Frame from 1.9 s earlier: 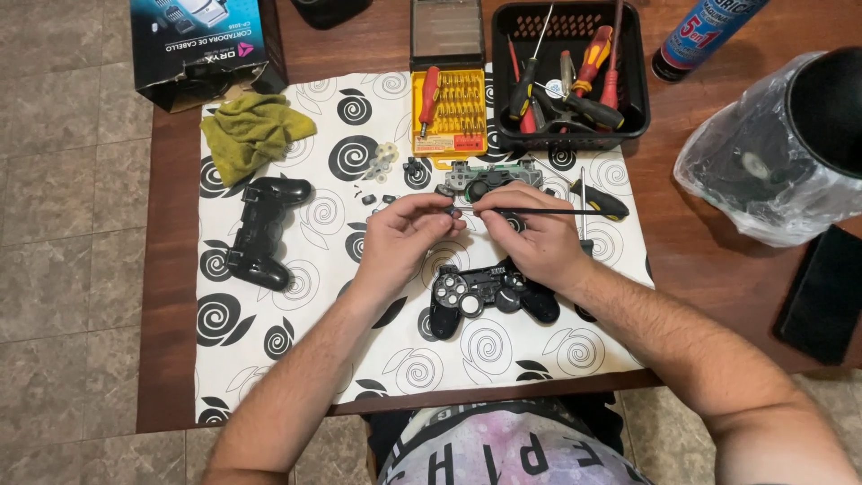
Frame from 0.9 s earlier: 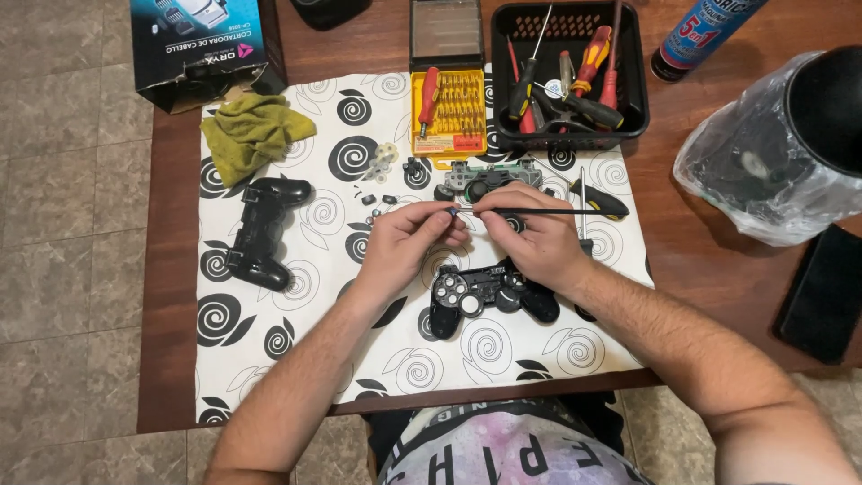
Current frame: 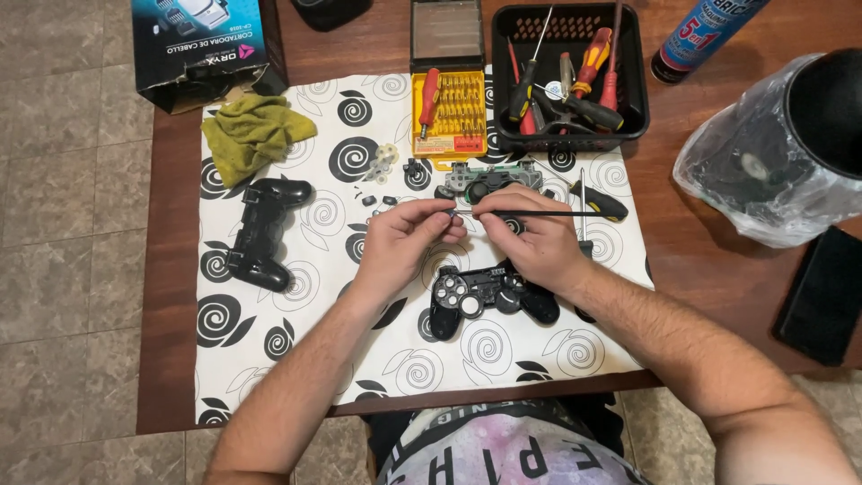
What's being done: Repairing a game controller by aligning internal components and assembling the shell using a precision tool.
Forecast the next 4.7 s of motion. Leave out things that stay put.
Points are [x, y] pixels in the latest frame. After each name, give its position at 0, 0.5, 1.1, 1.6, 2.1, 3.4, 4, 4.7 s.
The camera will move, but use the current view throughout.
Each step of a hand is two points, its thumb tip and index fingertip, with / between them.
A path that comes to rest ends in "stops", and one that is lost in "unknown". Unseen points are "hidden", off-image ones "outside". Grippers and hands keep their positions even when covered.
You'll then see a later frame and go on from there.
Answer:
thin black paintbrush: [537, 213] [540, 212] [549, 203] [524, 219] [507, 233] [522, 228] [533, 224] [531, 224]
small black and blue controller button: [451, 213] [452, 212] [448, 211] [446, 211] [465, 230] [468, 216] [417, 222] [357, 229]
left hand: [446, 219]/[454, 206] [446, 220]/[457, 207] [439, 208]/[459, 218] [444, 215]/[461, 206] [462, 236]/[466, 227] [457, 227]/[448, 208] [469, 239]/[473, 222] [360, 237]/[356, 219]
right hand: [483, 210]/[476, 210] [484, 208]/[477, 209] [490, 201]/[483, 202] [485, 206]/[482, 198] [465, 228]/[464, 225] [475, 213]/[464, 201] [469, 236]/[471, 211] [479, 220]/[475, 209]

